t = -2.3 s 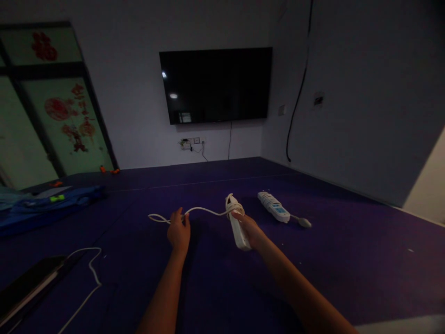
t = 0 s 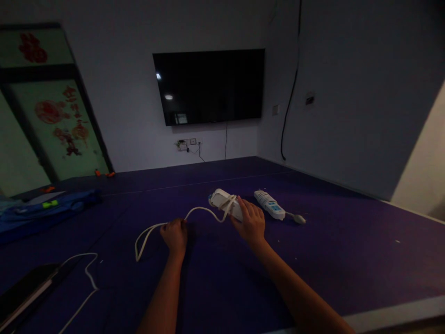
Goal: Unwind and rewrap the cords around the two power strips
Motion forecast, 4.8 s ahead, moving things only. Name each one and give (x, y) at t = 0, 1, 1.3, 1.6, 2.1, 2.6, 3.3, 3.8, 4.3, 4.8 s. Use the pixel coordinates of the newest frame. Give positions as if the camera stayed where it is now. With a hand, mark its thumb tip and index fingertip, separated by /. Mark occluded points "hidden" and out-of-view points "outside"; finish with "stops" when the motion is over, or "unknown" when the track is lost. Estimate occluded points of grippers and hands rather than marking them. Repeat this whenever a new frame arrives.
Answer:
white power strip with white cord: (232, 206) (224, 215) (226, 216) (218, 230) (235, 204) (226, 212) (222, 216) (234, 207) (234, 214) (226, 219)
left hand: (183, 221)/(184, 221) (223, 233)/(224, 234) (202, 220)/(204, 218) (181, 219)/(183, 215) (180, 219)/(181, 217) (209, 223)/(206, 216) (185, 216)/(185, 215) (180, 217)/(181, 219) (160, 218)/(167, 220) (163, 217)/(168, 219)
right hand: (233, 215)/(237, 198) (228, 223)/(228, 207) (228, 223)/(227, 207) (220, 237)/(214, 219) (232, 212)/(243, 198) (226, 219)/(231, 204) (225, 222)/(222, 208) (230, 214)/(240, 204) (236, 221)/(235, 208) (232, 223)/(223, 212)

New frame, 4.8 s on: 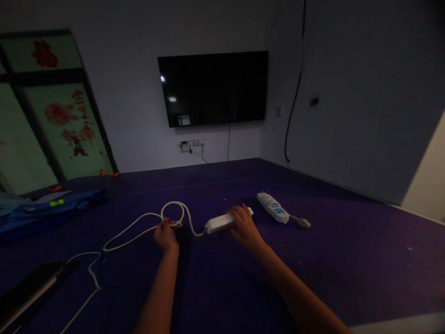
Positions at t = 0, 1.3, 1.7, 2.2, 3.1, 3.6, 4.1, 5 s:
white power strip with white cord: (228, 221) (239, 222) (239, 226) (240, 229) (239, 231) (240, 232) (236, 231) (233, 225)
left hand: (165, 217)/(170, 220) (169, 216)/(171, 215) (172, 217)/(171, 212) (183, 215)/(184, 208) (203, 196)/(202, 171) (174, 211)/(171, 197) (169, 184)/(170, 195) (181, 166)/(191, 167)
right hand: (234, 226)/(225, 214) (246, 226)/(234, 214) (244, 227)/(234, 218) (246, 229)/(233, 218) (202, 183)/(202, 193) (217, 169)/(213, 179) (225, 167)/(219, 166) (203, 174)/(205, 169)

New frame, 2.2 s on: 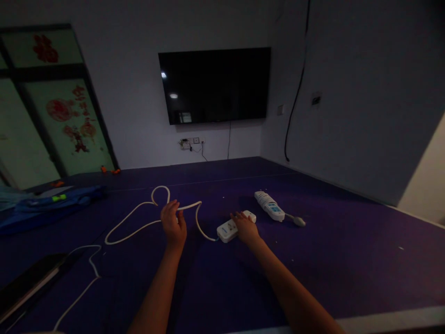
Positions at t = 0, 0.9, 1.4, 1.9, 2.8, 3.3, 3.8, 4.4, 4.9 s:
white power strip with white cord: (236, 226) (234, 228) (235, 229) (231, 228) (227, 222) (230, 225) (232, 227) (227, 226) (228, 224)
left hand: (181, 212)/(181, 205) (199, 193)/(199, 170) (172, 208)/(169, 194) (167, 182)/(168, 192) (178, 164)/(188, 166) (219, 224)/(221, 199) (212, 198)/(213, 204) (188, 170)/(195, 173) (181, 168)/(189, 164)
right hand: (242, 227)/(230, 216) (198, 181)/(199, 190) (214, 168)/(210, 178) (222, 166)/(216, 165) (199, 172)/(202, 168) (236, 163)/(236, 166) (247, 164)/(248, 165) (214, 166)/(214, 158) (188, 190)/(178, 182)

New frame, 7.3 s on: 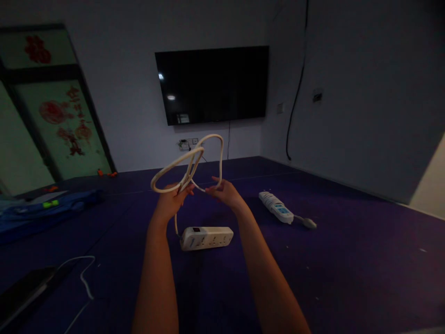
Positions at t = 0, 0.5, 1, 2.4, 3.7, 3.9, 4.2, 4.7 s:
white power strip with white cord: (207, 238) (201, 241) (175, 247) (184, 237) (183, 240) (200, 237) (207, 237) (213, 242)
left hand: (194, 186)/(192, 196) (197, 199)/(197, 202) (173, 197)/(168, 203) (164, 179)/(162, 178) (174, 190)/(168, 190) (188, 193)/(184, 196) (193, 198)/(189, 203) (202, 209)/(200, 193)
right hand: (204, 191)/(210, 179) (221, 182)/(221, 175) (299, 182)/(303, 172) (197, 206)/(209, 166) (240, 177)/(245, 174) (249, 173)/(253, 170) (249, 171)/(254, 170) (235, 171)/(239, 172)

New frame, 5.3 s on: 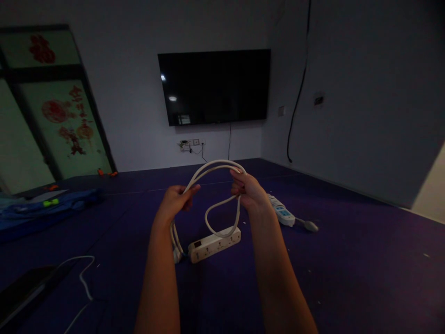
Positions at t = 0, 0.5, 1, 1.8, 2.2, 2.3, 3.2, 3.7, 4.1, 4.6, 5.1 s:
white power strip with white cord: (215, 244) (218, 242) (230, 235) (229, 230) (228, 229) (228, 228) (233, 226) stops
left hand: (200, 187)/(191, 199) (183, 175)/(173, 192) (158, 167)/(168, 180) (176, 170)/(180, 168) (210, 242)/(211, 181) (214, 241)/(213, 178) (172, 168)/(199, 165) (177, 177)/(179, 171) (182, 179)/(179, 172) (163, 174)/(171, 169) (179, 175)/(170, 164)
right hand: (229, 171)/(235, 174) (220, 173)/(222, 174) (204, 179)/(196, 183) (207, 177)/(198, 189) (232, 175)/(219, 179) (232, 175)/(220, 179) (219, 167)/(212, 180) (204, 171)/(200, 185) (199, 176)/(194, 185) (192, 183)/(190, 189) unknown

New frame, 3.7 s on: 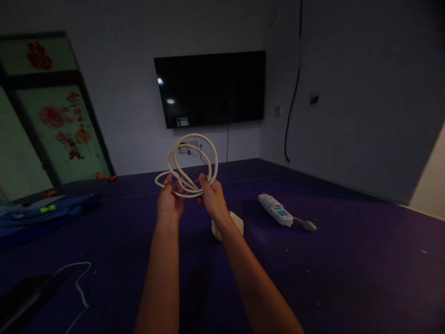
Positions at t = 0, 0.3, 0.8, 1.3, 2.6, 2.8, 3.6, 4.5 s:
left hand: (172, 180)/(175, 174) (178, 181)/(175, 175) (159, 177)/(168, 172) (174, 178)/(166, 167) (167, 187)/(172, 197) (162, 184)/(170, 188) (161, 183)/(149, 169) (173, 189)/(167, 184)
right hand: (200, 173)/(195, 187) (194, 178)/(190, 187) (188, 185)/(186, 191) unknown

